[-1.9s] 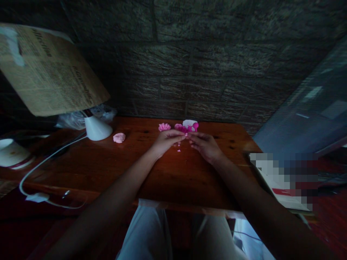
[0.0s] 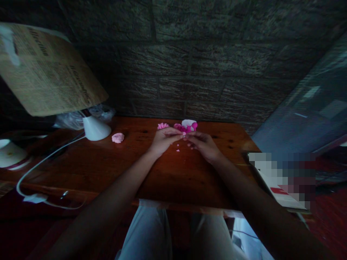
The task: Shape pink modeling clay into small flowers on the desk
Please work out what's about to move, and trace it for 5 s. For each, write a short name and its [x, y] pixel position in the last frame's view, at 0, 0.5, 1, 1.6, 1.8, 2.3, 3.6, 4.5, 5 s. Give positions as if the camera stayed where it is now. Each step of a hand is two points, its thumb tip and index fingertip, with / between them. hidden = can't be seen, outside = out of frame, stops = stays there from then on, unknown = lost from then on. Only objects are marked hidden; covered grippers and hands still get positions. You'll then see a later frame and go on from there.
small pink clay flower bud: [184, 134] [184, 135] [184, 133] [184, 134] [184, 134] [185, 132] [166, 121] [175, 125] [166, 119]
tiny pink clay petal: [178, 145] [178, 145] [178, 145] [178, 145] [178, 145] [178, 145] [178, 145] [181, 135] hidden
left hand: [184, 137]/[182, 135] [185, 138]/[182, 135] [183, 134]/[182, 133] [185, 135]/[183, 135] [184, 136]/[183, 136] [184, 135]/[183, 133] [170, 123]/[166, 120] [178, 129]/[177, 126] [170, 123]/[167, 120]
right hand: [184, 137]/[184, 137] [184, 136]/[183, 139] [184, 136]/[183, 137] [184, 136]/[183, 138] [184, 136]/[182, 138] [184, 135]/[183, 137] [181, 144]/[178, 145] [183, 138]/[181, 137] [183, 145]/[179, 145]

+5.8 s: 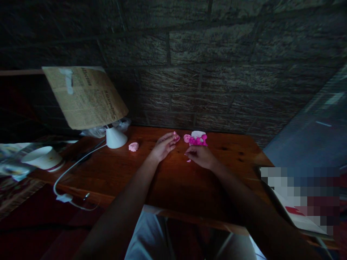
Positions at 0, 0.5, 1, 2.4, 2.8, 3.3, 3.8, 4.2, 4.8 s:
small pink clay flower bud: [175, 133] [179, 136] [180, 136] [184, 141] stops
tiny pink clay petal: [185, 154] [188, 160] [188, 161] [188, 158] stops
left hand: [177, 136]/[175, 133] [182, 140]/[180, 136] [183, 140]/[181, 137] [186, 145]/[184, 141] stops
right hand: [186, 153]/[184, 155] [189, 160]/[184, 159] [187, 158]/[185, 159] [186, 147]/[183, 147] [187, 148]/[184, 148] [186, 144]/[190, 150] [188, 143]/[190, 146] [189, 142]/[189, 142] [188, 146]/[187, 142]

